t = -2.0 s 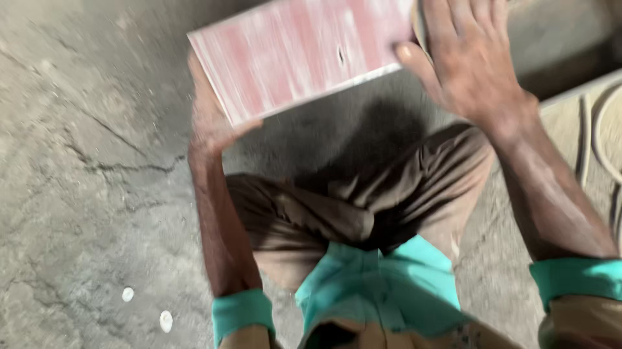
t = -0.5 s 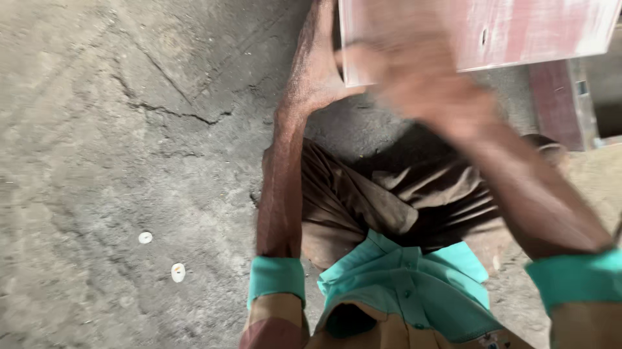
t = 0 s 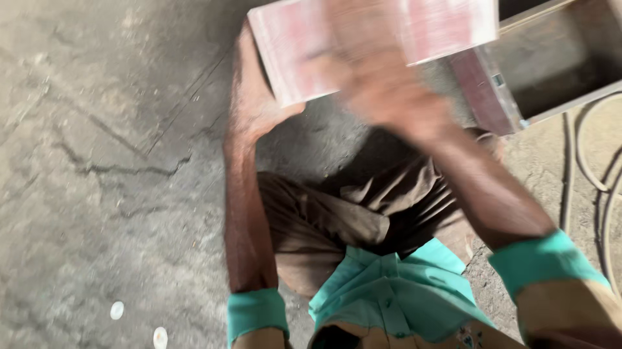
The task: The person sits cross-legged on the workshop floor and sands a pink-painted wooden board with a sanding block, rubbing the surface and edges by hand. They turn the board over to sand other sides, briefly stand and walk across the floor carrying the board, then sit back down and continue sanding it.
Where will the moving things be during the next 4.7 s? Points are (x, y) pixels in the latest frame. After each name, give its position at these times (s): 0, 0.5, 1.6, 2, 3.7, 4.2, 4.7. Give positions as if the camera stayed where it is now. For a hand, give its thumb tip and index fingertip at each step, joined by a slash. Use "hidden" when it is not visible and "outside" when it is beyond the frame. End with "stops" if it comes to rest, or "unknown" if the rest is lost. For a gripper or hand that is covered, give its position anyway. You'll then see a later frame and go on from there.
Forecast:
pink-painted wooden board (box panel) with sanded white streaks: (374, 34) (353, 33) (355, 30) (351, 34) (358, 43) (382, 35) (390, 43)
grey sandpaper sanding block: hidden hidden outside (466, 11) hidden hidden hidden
left hand: (311, 93)/(255, 18) (298, 95)/(236, 15) (292, 105)/(230, 21) (291, 103)/(230, 24) (299, 101)/(240, 31) (312, 97)/(256, 25) (316, 94)/(263, 27)
right hand: (321, 76)/(331, 0) (373, 89)/(388, 17) (424, 49)/outside (431, 58)/outside unknown

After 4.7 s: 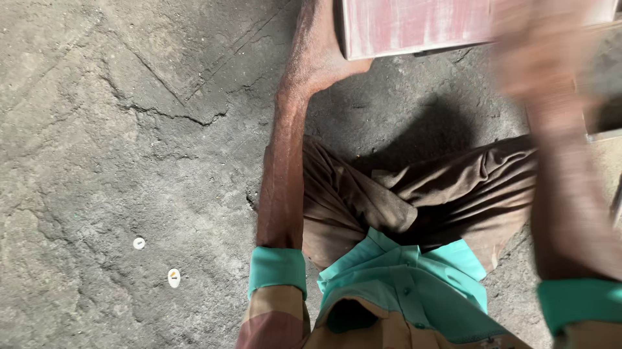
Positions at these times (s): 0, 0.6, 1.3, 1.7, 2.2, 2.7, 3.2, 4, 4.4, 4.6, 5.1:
pink-painted wooden board (box panel) with sanded white streaks: (471, 17) outside (413, 6) (410, 14) (427, 17) (428, 8) (429, 7) (420, 18) (415, 22) (419, 16) (459, 14)
grey sandpaper sanding block: hidden (360, 46) (471, 57) (549, 65) (574, 8) (573, 28) (570, 41) (574, 68) (580, 35) outside (514, 4)
left hand: (373, 62)/outside (360, 42)/outside (345, 55)/outside (345, 62)/outside (350, 72)/outside (348, 77)/outside (344, 74)/outside (341, 82)/outside (342, 87)/outside (344, 85)/outside (365, 71)/outside

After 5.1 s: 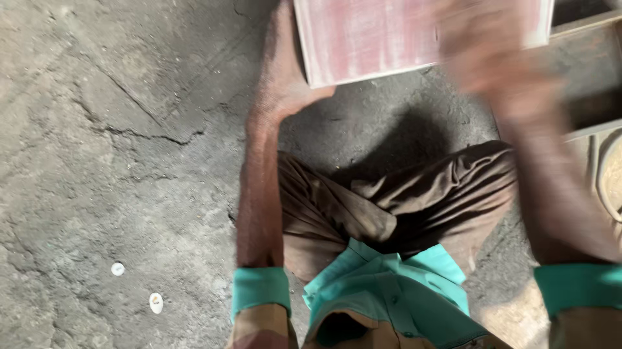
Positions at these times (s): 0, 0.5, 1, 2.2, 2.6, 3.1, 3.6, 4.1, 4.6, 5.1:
pink-painted wooden board (box panel) with sanded white streaks: (423, 31) (418, 24) (401, 22) (432, 33) (459, 14) outside outside (393, 24) stops
grey sandpaper sanding block: (466, 26) (429, 42) (396, 56) hidden (349, 33) (368, 80) outside outside (485, 13) (524, 43)
left hand: (340, 86)/outside (345, 74)/outside (334, 65)/outside (347, 71)/(321, 15) (351, 58)/(335, 14) (371, 49)/outside (348, 58)/outside (330, 81)/outside (330, 85)/outside (322, 84)/outside
right hand: (373, 43)/outside (379, 45)/outside (356, 95)/(397, 21) (392, 83)/(401, 30) (330, 87)/(332, 8) (340, 111)/(335, 30) (307, 84)/outside (376, 27)/outside (415, 46)/outside (474, 75)/(507, 7)

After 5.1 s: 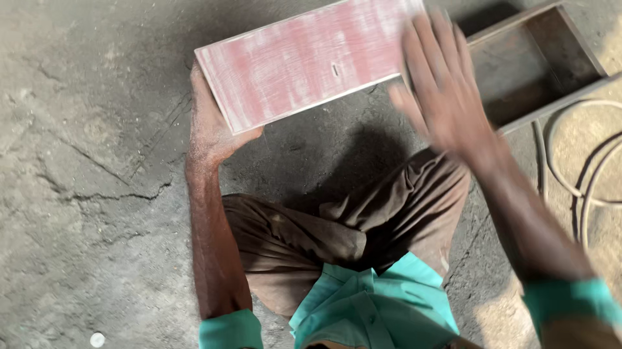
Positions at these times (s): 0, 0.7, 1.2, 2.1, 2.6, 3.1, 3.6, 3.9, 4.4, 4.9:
pink-painted wooden board (box panel) with sanded white streaks: (319, 58) (322, 63) (335, 70) (327, 71) (334, 61) (317, 57) (324, 62) (326, 59) (323, 57) (317, 59)
grey sandpaper sanding block: (430, 56) hidden hidden (384, 90) (398, 83) (415, 74) (433, 65) (427, 20) (435, 74) (418, 54)
left hand: (269, 118)/(203, 53) (272, 126)/(215, 65) (285, 122)/(219, 55) (271, 106)/(239, 65) (275, 96)/(224, 44) (267, 107)/(202, 45) (274, 130)/(209, 56) (274, 130)/(212, 58) (272, 120)/(206, 49) (264, 119)/(207, 52)
right hand: (394, 90)/(409, 28) (323, 59)/(342, 10) (337, 77)/(366, 10) (366, 90)/(386, 40) (392, 69)/(422, 20) (458, 70)/(476, 21) (401, 96)/(417, 40) (394, 74)/(415, 12) (395, 96)/(412, 30) (380, 85)/(398, 18)

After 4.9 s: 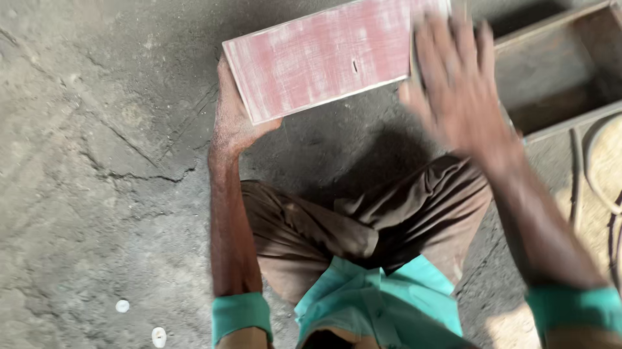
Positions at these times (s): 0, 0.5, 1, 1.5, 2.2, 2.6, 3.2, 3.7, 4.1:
pink-painted wooden board (box panel) with sanded white streaks: (340, 55) (351, 50) (365, 48) (371, 50) (336, 57) stops
grey sandpaper sanding block: (442, 53) (366, 14) hidden hidden (371, 86) (471, 77) (438, 56) (433, 19) (444, 24)
left hand: (285, 113)/(234, 47) (295, 114)/(241, 48) (303, 109)/(248, 39) (305, 106)/(249, 37) (288, 102)/(236, 43) (281, 110)/(231, 47) (288, 112)/(230, 47) (286, 115)/(236, 55) (284, 113)/(230, 52)
right hand: (399, 83)/(424, 16) (321, 63)/outside (304, 70)/(309, 26) (297, 95)/(301, 33) (361, 109)/(376, 54) (459, 86)/(481, 36) (399, 86)/(422, 21) (398, 73)/(420, 9) (410, 77)/(434, 13)

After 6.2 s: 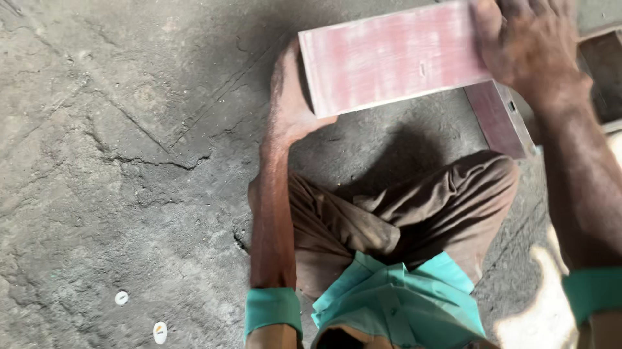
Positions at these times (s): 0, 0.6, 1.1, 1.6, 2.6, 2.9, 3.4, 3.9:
pink-painted wooden board (box panel) with sanded white streaks: (408, 55) (388, 60) (380, 56) (376, 53) (366, 67) (380, 48) (337, 41) (336, 74)
grey sandpaper sanding block: hidden (511, 44) (496, 86) (492, 62) (341, 66) (313, 67) (478, 113) (438, 132)
left hand: (344, 100)/(301, 28) (334, 107)/(289, 43) (329, 104)/(284, 44) (323, 104)/(284, 45) (332, 74)/(315, 59) (326, 70)/(298, 31) (308, 59)/(275, 12) (275, 68)/(259, 42)
right hand: (465, 21)/outside (493, 55)/(519, 10) (463, 89)/(499, 26) (463, 81)/(494, 22) unknown

